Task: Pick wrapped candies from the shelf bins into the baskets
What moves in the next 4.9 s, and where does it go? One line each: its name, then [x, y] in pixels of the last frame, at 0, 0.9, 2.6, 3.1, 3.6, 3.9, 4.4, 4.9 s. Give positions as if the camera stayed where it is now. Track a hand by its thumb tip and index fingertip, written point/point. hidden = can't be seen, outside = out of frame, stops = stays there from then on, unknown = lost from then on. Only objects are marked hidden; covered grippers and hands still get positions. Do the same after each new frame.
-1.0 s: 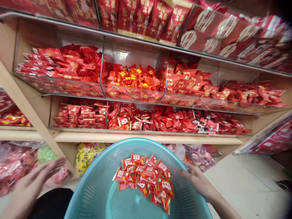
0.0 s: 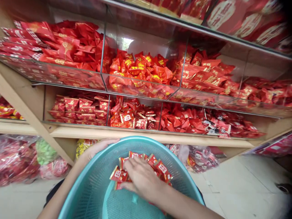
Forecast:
teal plastic basket: [133, 190] [134, 187] [130, 185] [130, 189] [129, 193] stops
red candy with white label: [126, 118] [126, 118] [123, 118] [116, 153] [104, 194] [104, 194] [116, 188] [117, 180]
left hand: [120, 143]/[125, 146] [116, 147]/[120, 147] [114, 147]/[118, 147] unknown
right hand: [122, 186]/[125, 169] [128, 184]/[125, 177] [125, 118]/[123, 114] [119, 159]/[118, 144] [112, 190]/[110, 184] [115, 190]/[111, 181] [124, 191]/[124, 180] [135, 167]/[136, 157]

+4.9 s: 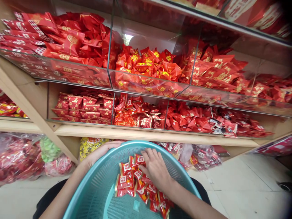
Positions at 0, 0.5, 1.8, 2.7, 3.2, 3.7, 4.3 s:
teal plastic basket: [136, 193] [135, 194] [134, 195] [133, 196] [134, 194] [136, 185] [137, 182]
left hand: [120, 147]/[126, 144] [119, 147]/[124, 143] [121, 146]/[126, 142] [120, 148]/[126, 144] [119, 146]/[124, 143] [117, 146]/[121, 145] [116, 151]/[120, 146]
right hand: [140, 166]/[140, 156] [126, 185]/[124, 180] [139, 180]/[141, 177] [164, 172]/[166, 168] [179, 167]/[177, 164] [173, 161]/[169, 160] [173, 156]/[167, 155]

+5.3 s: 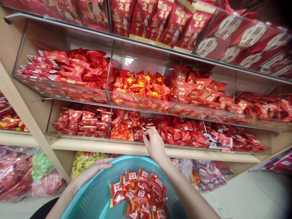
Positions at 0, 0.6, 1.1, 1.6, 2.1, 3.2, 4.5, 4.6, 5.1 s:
teal plastic basket: [127, 204] outside outside outside [129, 213] outside outside outside [128, 215]
dark red gold-edged candy: [147, 131] [118, 207] outside [106, 218] [112, 218] [112, 218] [112, 218] [112, 218] outside
dark red gold-edged candy: hidden hidden hidden hidden [149, 145] [141, 155] outside outside [108, 218]
right hand: [146, 135]/[144, 136] [119, 200]/[118, 208] [111, 211]/[113, 202] outside/[113, 214] [146, 146]/[150, 146] [148, 152]/[149, 158] outside outside outside/[93, 211]

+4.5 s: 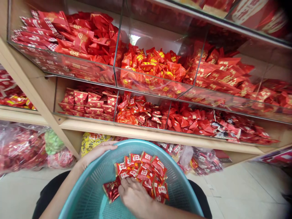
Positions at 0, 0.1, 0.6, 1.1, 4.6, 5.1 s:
teal plastic basket: [131, 193] [132, 193] [133, 187] [133, 191] [136, 186] [136, 185]
dark red gold-edged candy: [109, 189] [109, 189] [108, 196] [115, 198] [113, 178] [113, 178]
left hand: [118, 146]/[120, 143] [118, 147]/[121, 143] [118, 146]/[120, 143] [119, 146]/[121, 142] [131, 142]/[134, 143] [129, 142]/[132, 142]
right hand: [124, 195]/[122, 192] [123, 194]/[122, 192] [111, 195]/[102, 182] [113, 193]/[115, 180] [134, 174]/[139, 172] [131, 174]/[136, 174]

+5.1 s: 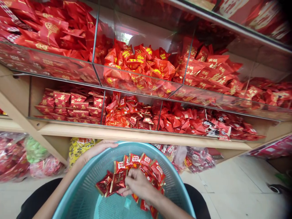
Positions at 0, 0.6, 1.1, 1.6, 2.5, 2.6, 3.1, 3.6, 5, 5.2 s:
dark red gold-edged candy: [119, 180] [114, 191] stops
dark red gold-edged candy: hidden hidden [149, 121] [145, 120] [128, 155] [121, 167] [106, 178] [105, 181] stops
right hand: [121, 181]/[126, 181] [133, 159]/[138, 169] [152, 120]/[150, 121] [153, 120]/[153, 124] [138, 150]/[138, 154] [130, 159]/[131, 163] [108, 169]/[112, 168] [112, 172]/[112, 167] [95, 183]/[103, 161] [129, 135]/[128, 127]

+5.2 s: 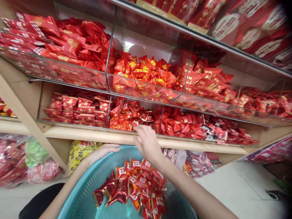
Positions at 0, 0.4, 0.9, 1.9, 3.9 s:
dark red gold-edged candy: hidden [142, 124] [144, 125] [135, 165] [105, 186]
right hand: [134, 138]/[132, 130] [138, 129]/[140, 123] [141, 128]/[144, 126] [139, 174]/[138, 164] [113, 196]/[102, 182]

